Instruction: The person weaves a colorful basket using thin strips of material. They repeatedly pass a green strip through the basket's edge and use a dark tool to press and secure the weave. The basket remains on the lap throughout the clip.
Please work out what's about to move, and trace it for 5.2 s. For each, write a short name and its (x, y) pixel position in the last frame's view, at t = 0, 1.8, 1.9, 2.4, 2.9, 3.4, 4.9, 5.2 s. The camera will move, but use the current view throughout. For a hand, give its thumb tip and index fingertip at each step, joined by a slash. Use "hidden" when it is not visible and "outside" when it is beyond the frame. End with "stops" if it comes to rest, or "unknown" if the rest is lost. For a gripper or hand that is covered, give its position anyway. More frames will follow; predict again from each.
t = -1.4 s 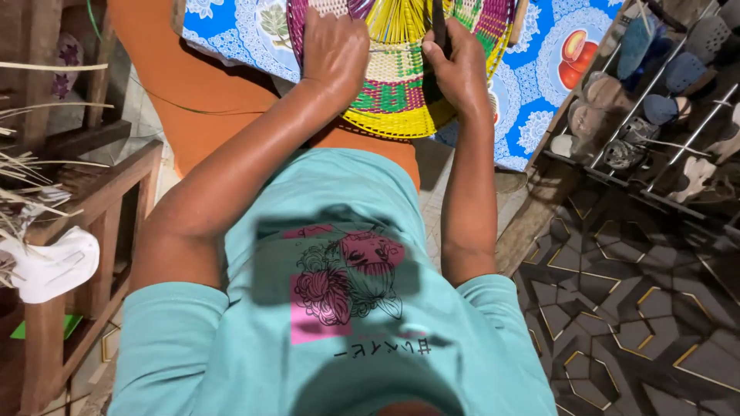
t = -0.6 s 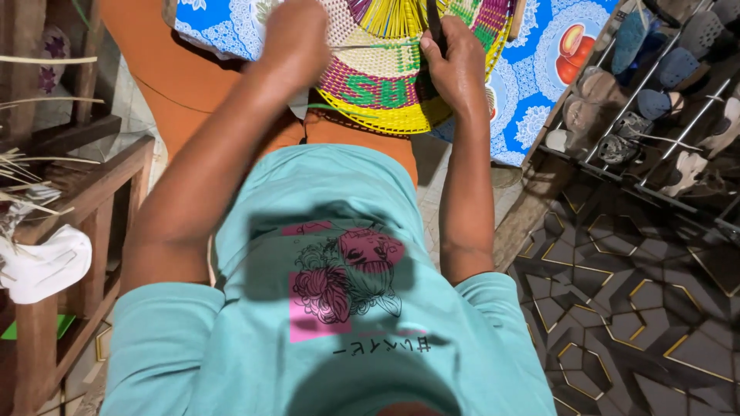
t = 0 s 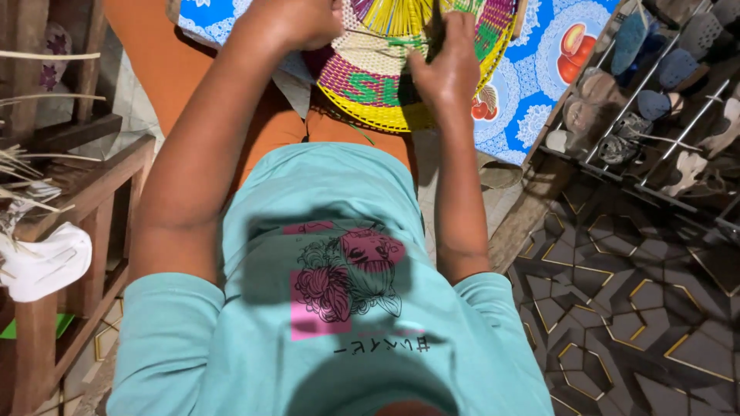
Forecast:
dark knife: (437, 21) (458, 27) (458, 26) (458, 27) (410, 18) (416, 23) (429, 26) (438, 30)
thin green weaving strip: (376, 36) (399, 49) (402, 49) (402, 50) (375, 34) (370, 41) hidden (391, 43)
right hand: (415, 49)/(434, 35) (427, 55)/(457, 61) (430, 55)/(458, 56) (425, 52)/(451, 58) (390, 39)/(415, 47) (402, 48)/(412, 39) (413, 58)/(430, 39) (427, 55)/(432, 45)

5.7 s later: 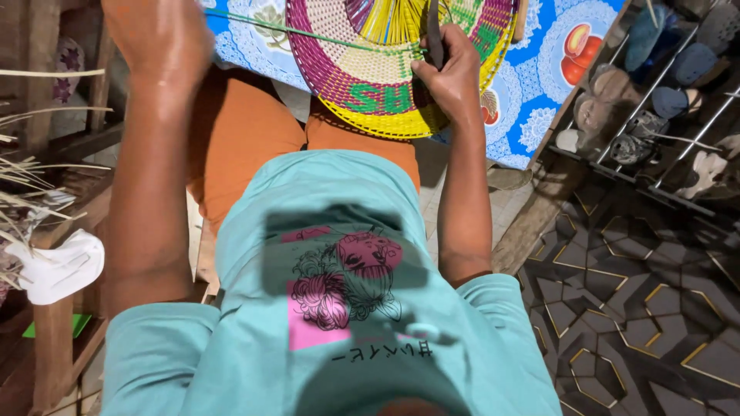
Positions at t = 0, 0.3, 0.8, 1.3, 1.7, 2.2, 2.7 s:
thin green weaving strip: (295, 31) (360, 45) (328, 39) (372, 48) (345, 47) (348, 43) (323, 42)
left hand: (168, 14)/(180, 23) (311, 19)/(313, 33) (240, 25)/(247, 22) (340, 26)/(331, 28) (293, 36)/(298, 34) (297, 9)/(301, 16) (278, 31)/(277, 37)

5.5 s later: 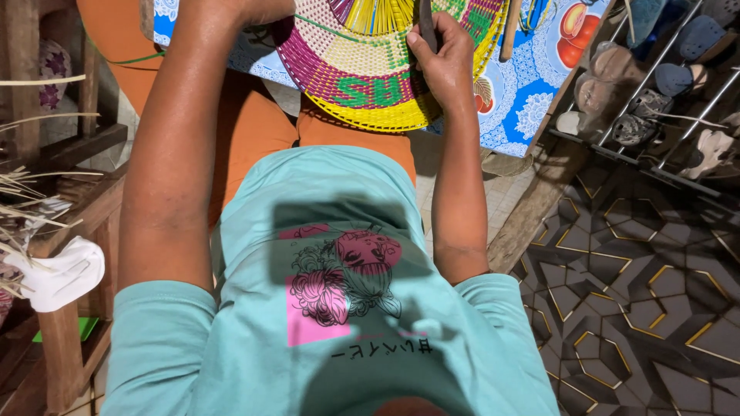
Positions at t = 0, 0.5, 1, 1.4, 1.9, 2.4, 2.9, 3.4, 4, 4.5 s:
round multicolored woven basket: (387, 44) (388, 45) (391, 47) (379, 56) (375, 55) (378, 55) (379, 57) (373, 58) (372, 55) (370, 53)
dark knife: (425, 23) (426, 24) (424, 28) (410, 56) (365, 91) (366, 91) (367, 91) (380, 97) (434, 33) (415, 35)
thin green weaving strip: hidden hidden (319, 42) (212, 72) (237, 75) (239, 74) (236, 68) (367, 113) (374, 61) (254, 125)
right hand: (411, 33)/(416, 38) (411, 33)/(417, 39) (407, 44)/(416, 42) (419, 69)/(415, 78) (380, 98)/(368, 85) (380, 99)/(376, 104) (390, 100)/(386, 108) (367, 118)/(392, 130) (423, 54)/(434, 64) (412, 55)/(437, 68)

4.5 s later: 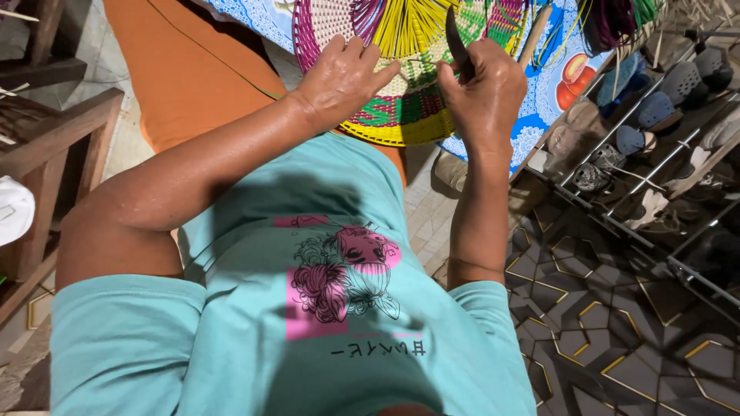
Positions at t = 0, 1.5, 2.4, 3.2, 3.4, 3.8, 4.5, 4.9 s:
dark knife: (457, 45) (481, 36) (472, 34) (448, 33) (447, 34) (444, 36) (439, 41) (442, 43)
thin green weaving strip: (268, 95) (256, 71) (252, 69) (258, 73) (259, 73) (355, 62) (361, 62) (400, 53)
left hand: (371, 69)/(396, 60) (373, 69)/(396, 61) (376, 64)/(384, 66) (369, 55)/(363, 65) (363, 54)/(368, 60) (320, 78)/(327, 71) (152, 50)/(141, 60) (366, 48)/(367, 50)
right hand: (447, 64)/(471, 82) (449, 55)/(478, 78) (440, 54)/(465, 71) (430, 49)/(436, 57) (429, 51)/(437, 58) (410, 56)/(441, 57) (416, 60)/(435, 65) (427, 63)/(437, 61)

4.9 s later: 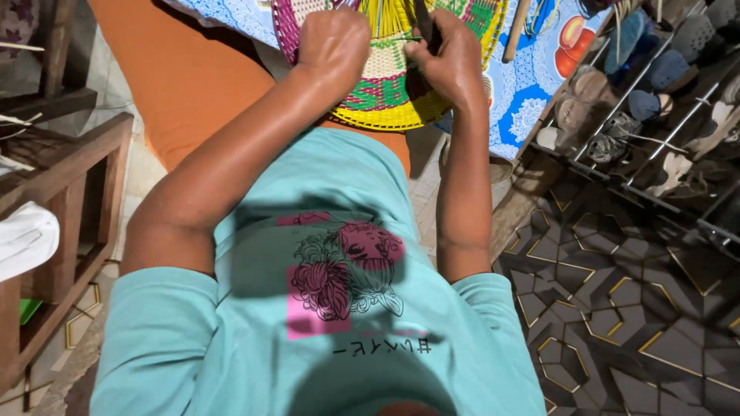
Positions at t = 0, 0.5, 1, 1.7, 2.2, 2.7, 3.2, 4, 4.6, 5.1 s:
dark knife: (423, 22) (421, 24) (425, 24) (426, 21) (418, 22) (436, 23) (435, 20) (439, 22) (440, 19) (466, 26)
thin green weaving strip: (385, 40) (296, 57) (369, 47) (386, 42) (333, 57) (327, 57) (252, 76) (254, 67) (331, 45) (308, 51)
left hand: (351, 39)/(352, 41) (208, 60)/(189, 65) (324, 55)/(331, 57) (348, 52)/(355, 52) (310, 55)/(278, 62) (276, 60)/(271, 61) (359, 52)/(343, 46) (362, 42)/(345, 42) (299, 33)/(294, 25) unknown
right hand: (411, 44)/(420, 40) (395, 44)/(427, 45) (411, 42)/(423, 39) (414, 33)/(428, 40) (390, 40)/(432, 41) (421, 32)/(424, 38) (414, 35)/(423, 41) (421, 34)/(425, 37) (426, 27)/(429, 38) (463, 46)/(449, 45)

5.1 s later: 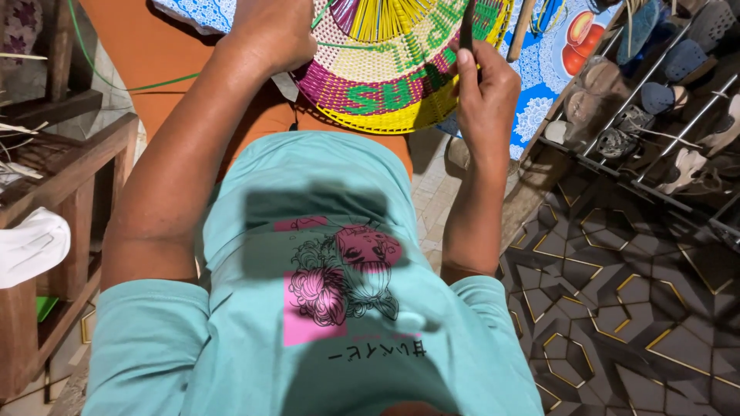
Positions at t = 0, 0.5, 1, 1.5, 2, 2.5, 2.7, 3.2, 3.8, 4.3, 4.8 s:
dark knife: (467, 28) (390, 66) (385, 63) (386, 64) (431, 44) (462, 23) (449, 19) (415, 31) (464, 4) (459, 8) (423, 11)
thin green weaving strip: (306, 52) (282, 58) (258, 65) (259, 59) (231, 102) (224, 116) (220, 120) (221, 119) (225, 117) (215, 119) (207, 124)
right hand: (463, 50)/(450, 47) (414, 75)/(397, 59) (411, 72)/(399, 81) (411, 83)/(400, 83) (392, 75)/(403, 59) (436, 38)/(465, 62) (430, 32)/(454, 56) (427, 37)/(434, 51) (435, 19)/(460, 34) (432, 26)/(465, 39) (398, 34)/(421, 39)

